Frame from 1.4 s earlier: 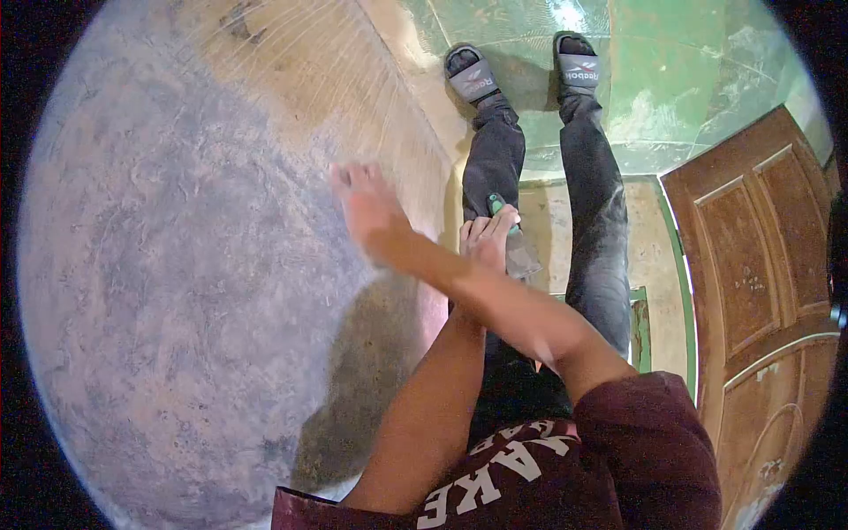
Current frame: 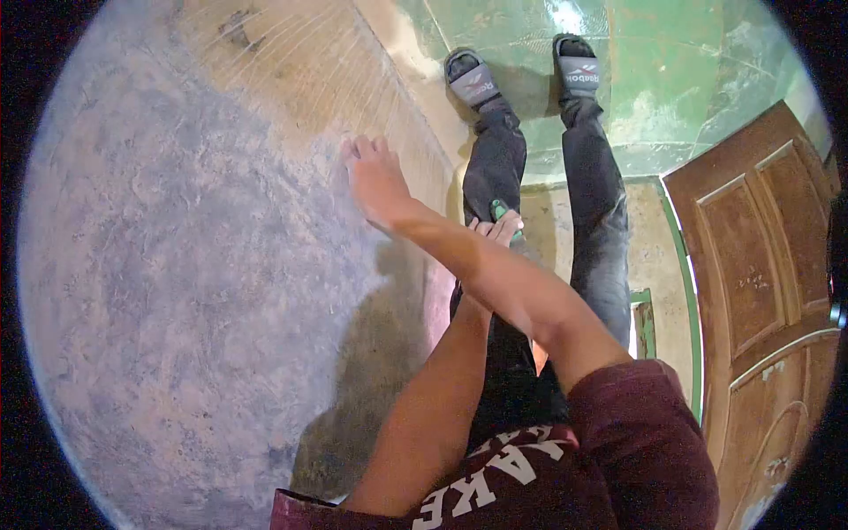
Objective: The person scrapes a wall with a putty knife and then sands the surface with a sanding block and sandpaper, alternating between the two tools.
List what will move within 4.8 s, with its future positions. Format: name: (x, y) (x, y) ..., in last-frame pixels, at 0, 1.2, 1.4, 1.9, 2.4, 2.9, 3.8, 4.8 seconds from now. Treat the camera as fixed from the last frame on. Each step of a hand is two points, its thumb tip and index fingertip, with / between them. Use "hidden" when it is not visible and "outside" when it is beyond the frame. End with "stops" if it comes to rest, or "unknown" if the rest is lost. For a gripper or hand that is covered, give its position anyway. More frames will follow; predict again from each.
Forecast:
folded piece of sandpaper: (360, 151) (358, 192) (352, 152) (349, 182) (343, 155) (342, 162) (346, 187) (354, 186)
right hand: (361, 180)/(347, 148) (363, 225)/(332, 182) (357, 206)/(330, 160) (354, 216)/(327, 178) (350, 204)/(322, 158) (358, 200)/(319, 164) (364, 232)/(323, 189) (360, 219)/(336, 172)

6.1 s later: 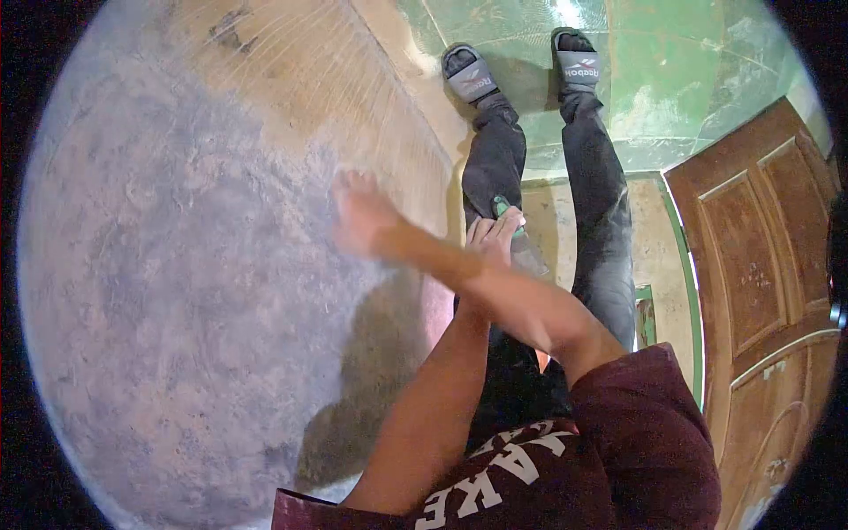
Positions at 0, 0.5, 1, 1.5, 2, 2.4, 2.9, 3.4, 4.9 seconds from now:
folded piece of sandpaper: (350, 183) (365, 166) (355, 172) (351, 181) (362, 162) (358, 184) (365, 169) (369, 164) (361, 175)
right hand: (343, 222)/(344, 169) (347, 219)/(355, 169) (349, 210)/(353, 167) (351, 219)/(343, 167) (348, 208)/(352, 154) (346, 220)/(343, 166) (348, 214)/(353, 168) (353, 214)/(353, 164) (356, 210)/(360, 163)

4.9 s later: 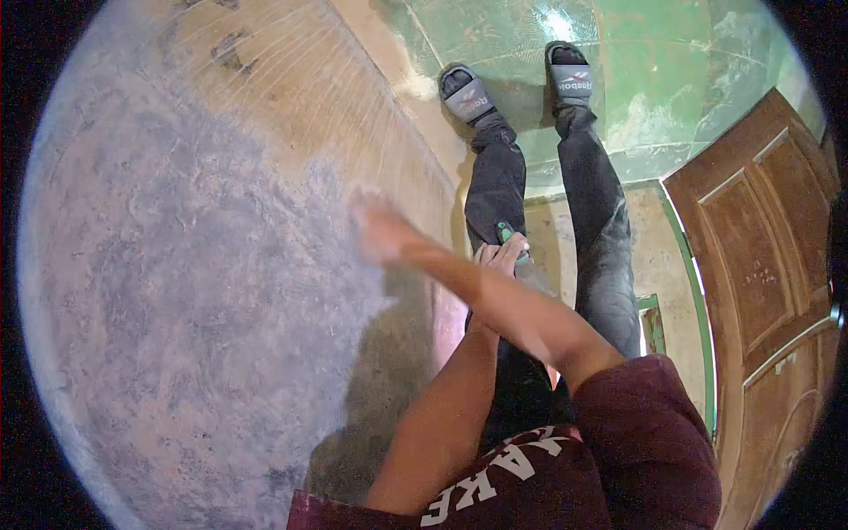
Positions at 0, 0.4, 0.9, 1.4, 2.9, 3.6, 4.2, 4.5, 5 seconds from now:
folded piece of sandpaper: (363, 199) (375, 185) (367, 206) (376, 173) (368, 180) (348, 221) stops
green-handled putty knife: (519, 256) (520, 252) (522, 258) (514, 233) (523, 244) stops
right hand: (360, 234)/(362, 187) (359, 233)/(367, 186) (363, 239)/(361, 206) (378, 184)/(368, 169) (353, 190)/(364, 172) (356, 222)/(343, 198) (358, 227)/(343, 192) (357, 229)/(344, 195) (365, 228)/(344, 198)

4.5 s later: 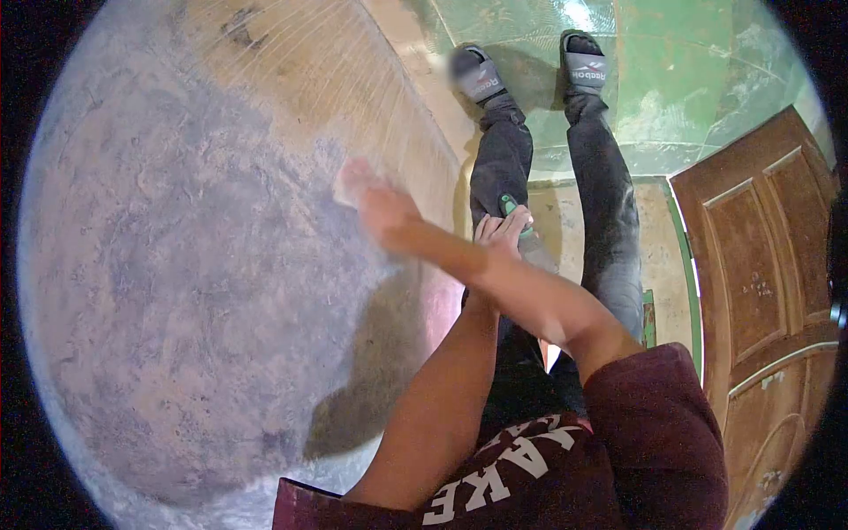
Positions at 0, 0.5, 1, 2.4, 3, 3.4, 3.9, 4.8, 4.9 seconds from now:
folded piece of sandpaper: (347, 187) (348, 190) (352, 176) (360, 163) (356, 161) (352, 167) (339, 205) (331, 254) (363, 182)
green-handled putty knife: (523, 231) (523, 231) (520, 227) (516, 225) (514, 221) (511, 218) (518, 235) (519, 241) (515, 227)
right hand: (359, 201)/(348, 167) (367, 201)/(348, 170) (375, 197)/(349, 166) (373, 187)/(361, 158) (372, 186)/(360, 154) (368, 190)/(361, 160) (356, 216)/(348, 188) (354, 256)/(341, 227) (365, 217)/(364, 197)

